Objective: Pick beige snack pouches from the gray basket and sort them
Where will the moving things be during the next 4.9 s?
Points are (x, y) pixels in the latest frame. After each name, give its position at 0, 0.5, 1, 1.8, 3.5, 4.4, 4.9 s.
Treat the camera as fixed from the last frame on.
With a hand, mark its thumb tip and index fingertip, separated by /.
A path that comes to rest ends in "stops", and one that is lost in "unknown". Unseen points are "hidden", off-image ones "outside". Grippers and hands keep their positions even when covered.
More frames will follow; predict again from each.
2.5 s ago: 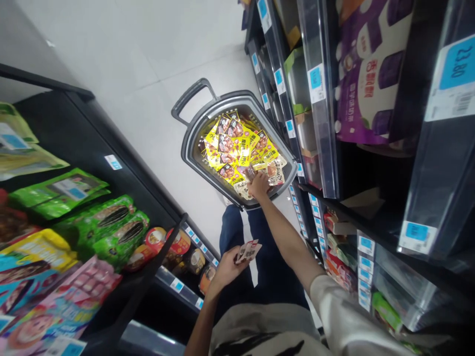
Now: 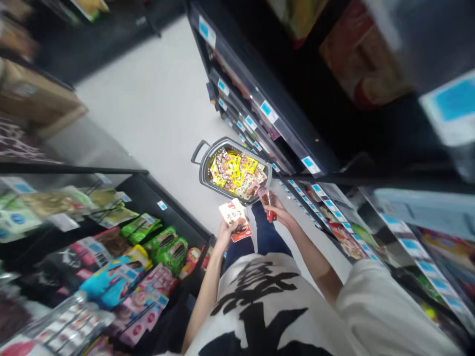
red and white snack pouches: (235, 220) (265, 267) (308, 298) outside (324, 351) (309, 197) (310, 194)
clear and red snack packets: (267, 203) (303, 274) outside outside outside (325, 216) (318, 204)
left hand: (240, 221)/(236, 214) (270, 274)/(264, 254) unknown

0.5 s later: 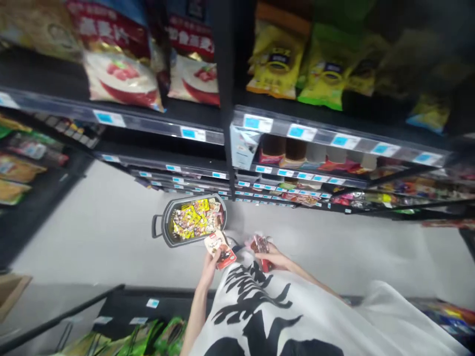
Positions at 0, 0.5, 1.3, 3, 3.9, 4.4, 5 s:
red and white snack pouches: (220, 249) (254, 242) (313, 229) (298, 267) (253, 191) (251, 189) hidden
clear and red snack packets: (258, 236) (323, 264) (345, 266) (315, 260) (266, 194) (259, 191) (255, 193)

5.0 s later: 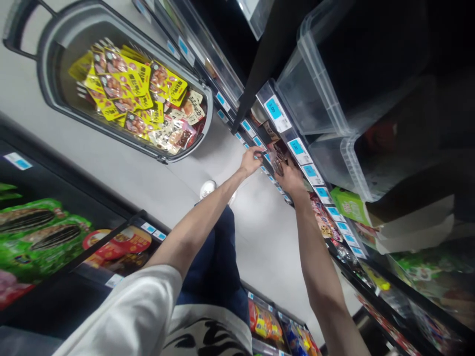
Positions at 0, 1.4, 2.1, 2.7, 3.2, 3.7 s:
clear and red snack packets: (276, 158) hidden (257, 119) hidden hidden hidden
left hand: (260, 161)/(265, 153) (201, 202)/(207, 207) (193, 184)/(196, 181) (172, 141)/(177, 136) (150, 121)/(153, 113) (179, 133)/(166, 124)

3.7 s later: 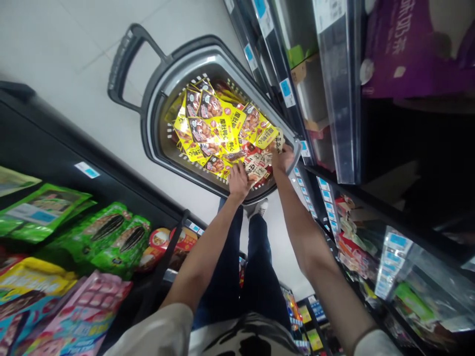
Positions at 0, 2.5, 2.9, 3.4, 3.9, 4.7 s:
bunch of long beige snack pouches: (277, 144) (279, 211) (284, 221) (278, 236) (293, 267) outside
bunch of beige snack pouches: (256, 166) (247, 174) (246, 168) (234, 162) (250, 254) outside
left hand: (254, 177)/(240, 163) (267, 175)/(266, 167) (249, 183)/(246, 162) (240, 180)/(243, 166) unknown
right hand: (274, 148)/(276, 146) (281, 208)/(283, 200) (288, 218)/(289, 211) (283, 235)/(283, 224) (303, 273)/(301, 257) outside

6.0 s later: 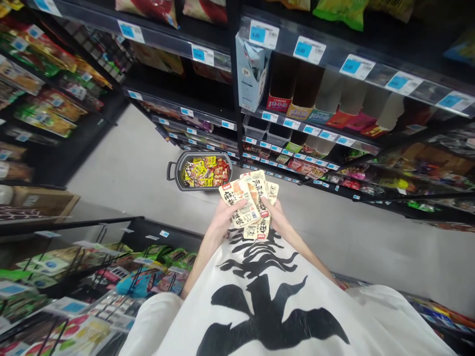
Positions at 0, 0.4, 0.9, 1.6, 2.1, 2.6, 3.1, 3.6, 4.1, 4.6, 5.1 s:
bunch of long beige snack pouches: (260, 201) (255, 202) (263, 218) (263, 221) (257, 222) (257, 222) (260, 223) (262, 212) (267, 213) (267, 218) (265, 216)
bunch of beige snack pouches: (239, 202) (220, 214) (249, 241) (242, 227) (229, 231) (224, 218) (229, 220) (225, 223) (231, 189) stops
left hand: (249, 201)/(247, 192) (229, 223)/(229, 202) (245, 236)/(255, 234) (240, 242)/(249, 218) (230, 244)/(240, 237) (240, 234)/(247, 223) (236, 235)/(237, 223) (229, 230)/(229, 226) (240, 188)/(237, 181) (235, 193)/(234, 184) (234, 192)/(232, 182)
right hand: (261, 196)/(260, 193) (256, 199)/(255, 190) (252, 217)/(245, 209) (244, 219)/(241, 216) (233, 215)/(244, 220) (237, 213)/(239, 216) (244, 213)/(244, 214) (259, 204)/(260, 203) (263, 203)/(266, 202) (264, 209)/(262, 201) (263, 208)/(264, 202)

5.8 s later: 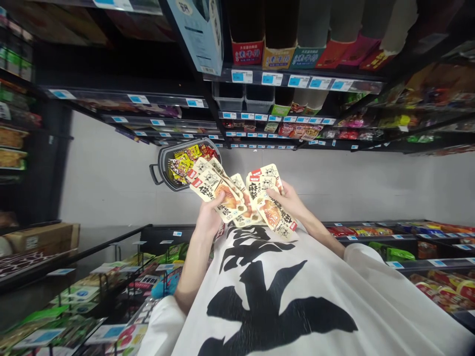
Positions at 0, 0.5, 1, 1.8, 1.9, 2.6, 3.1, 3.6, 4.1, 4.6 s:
bunch of long beige snack pouches: (272, 202) (273, 202) (268, 202) (272, 188) (278, 184) (270, 168) (274, 187) (272, 202) (278, 213) (294, 210)
bunch of beige snack pouches: (217, 189) (236, 193) (229, 193) (224, 197) (224, 197) (249, 211) (251, 214) (242, 188) (246, 192) (245, 199)
left hand: (229, 191)/(224, 180) (248, 199)/(246, 188) (239, 196)/(233, 187) (229, 200)/(223, 187) (230, 200)/(224, 188) (256, 202)/(251, 181) (254, 199)/(245, 178) (243, 193)/(225, 175) (243, 194)/(235, 184) (233, 191)/(235, 182)
right hand: (265, 192)/(263, 184) (263, 193)/(259, 183) (262, 192)/(260, 190) (276, 178)/(278, 177) (284, 175)/(285, 175) (253, 165)/(254, 162) (264, 171)/(264, 171) (265, 185)/(261, 179) (268, 194)/(265, 187) (283, 190)/(282, 183)

